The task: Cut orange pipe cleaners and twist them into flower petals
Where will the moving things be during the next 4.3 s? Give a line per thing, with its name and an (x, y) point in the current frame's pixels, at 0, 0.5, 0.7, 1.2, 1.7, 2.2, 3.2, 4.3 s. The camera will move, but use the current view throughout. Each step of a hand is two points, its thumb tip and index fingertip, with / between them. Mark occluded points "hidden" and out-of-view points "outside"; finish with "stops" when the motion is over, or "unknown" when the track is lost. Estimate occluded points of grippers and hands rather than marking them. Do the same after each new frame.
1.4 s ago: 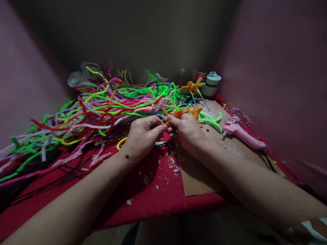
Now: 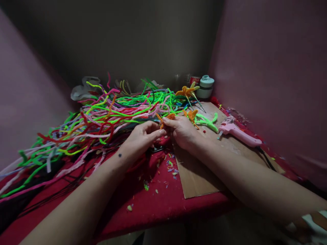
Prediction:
folded orange pipe cleaner petal: (168, 119) (163, 120) (159, 121) (158, 125) (158, 127) (162, 120) (162, 121) (162, 126)
left hand: (167, 132)/(163, 133) (163, 127)/(162, 126) (161, 127)/(158, 129) (158, 132)/(155, 138) (159, 133)/(155, 139) (161, 130)/(160, 127) (158, 127)/(158, 128) (157, 128)/(158, 130)
right hand: (161, 119)/(163, 125) (159, 121)/(161, 130) (159, 120)/(161, 128) (161, 115)/(161, 128) (160, 117)/(164, 130) (157, 123)/(159, 127) (159, 125)/(159, 128) (163, 128)/(166, 128)

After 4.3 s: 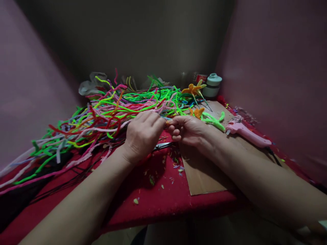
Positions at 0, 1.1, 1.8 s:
folded orange pipe cleaner petal: (169, 122) (173, 117) (160, 109)
left hand: (165, 123)/(165, 126) (162, 130)/(164, 135) (162, 117)/(159, 118)
right hand: (170, 124)/(173, 124) (165, 123)/(169, 127) (157, 129)/(167, 137)

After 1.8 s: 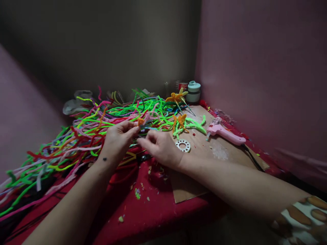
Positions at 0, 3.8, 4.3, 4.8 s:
long orange pipe cleaner: (104, 113) (95, 111) (97, 102) (98, 102)
left hand: (144, 129)/(141, 131) (99, 121)/(95, 127) (98, 113)/(97, 117) (101, 114)/(100, 119)
right hand: (138, 143)/(149, 149) (177, 108)/(174, 109) (184, 116)/(181, 116) (182, 119)/(178, 119)

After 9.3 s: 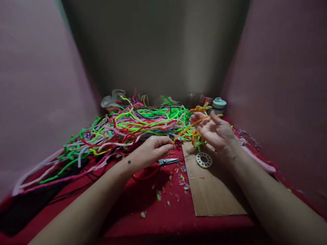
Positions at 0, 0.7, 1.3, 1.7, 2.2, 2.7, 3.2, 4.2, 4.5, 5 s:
long orange pipe cleaner: (192, 125) (199, 118) (180, 130) (179, 125) (181, 131) (175, 132) (172, 137) (164, 145) (161, 151) (162, 149)
left hand: (176, 149)/(175, 155) (168, 136)/(170, 141) (162, 128)/(166, 131) (149, 120)/(155, 123) (152, 122)/(164, 120) (147, 120)/(156, 118) (162, 123)/(169, 122) (152, 115)/(157, 128) (151, 114)/(155, 129) (143, 113)/(147, 126)
right hand: (209, 112)/(203, 112) (190, 124)/(187, 124) (197, 120)/(197, 120) (205, 115)/(204, 114) (208, 115)/(206, 115) (196, 117)/(194, 117) (174, 135)/(170, 142) (166, 150)/(169, 155) (162, 158)/(168, 164) (165, 150)/(162, 157)

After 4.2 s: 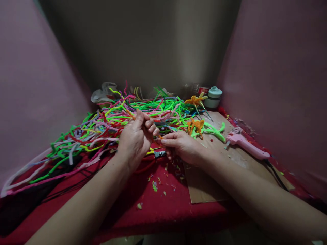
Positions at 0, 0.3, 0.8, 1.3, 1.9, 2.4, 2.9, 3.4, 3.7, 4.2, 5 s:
long orange pipe cleaner: (156, 137) (153, 143) (154, 142) (150, 143) (154, 117) (155, 114) (155, 115) (159, 116) (157, 119) (162, 123) (161, 123)
left hand: (142, 106)/(147, 120) (139, 104)/(145, 120) (132, 104)/(136, 117) (131, 104)/(137, 117) (164, 128)/(165, 132) (166, 132)/(168, 129) (168, 131)/(169, 132) (166, 128)/(164, 131) (165, 127)/(165, 127) (169, 131)/(170, 129) (168, 134)/(163, 140)
right hand: (159, 142)/(163, 148) (155, 151)/(161, 156) (157, 142)/(154, 149) (153, 149)/(152, 155) (164, 133)/(161, 140) (164, 135)/(163, 139) (164, 139)/(164, 139) (163, 135)/(164, 140) (162, 136)/(164, 139) (166, 136)/(166, 138) (168, 136)/(167, 142)

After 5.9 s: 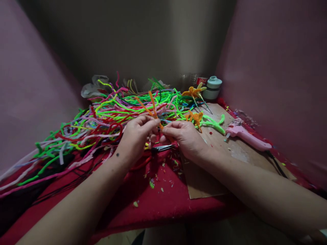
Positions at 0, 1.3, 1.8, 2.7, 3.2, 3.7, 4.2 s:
long orange pipe cleaner: (156, 117) (158, 130) (148, 137) (156, 119) (154, 120) (159, 133) (153, 146)
left hand: (161, 123)/(156, 128) (158, 136)/(159, 140) (161, 134)/(150, 140) (159, 128)/(154, 133) (158, 131)/(154, 135) stops
right hand: (162, 131)/(164, 136) (163, 138)/(165, 142) (165, 134)/(165, 141) (160, 129)/(162, 138) (161, 132)/(159, 136) (162, 130)/(162, 136) (160, 133)/(162, 140)

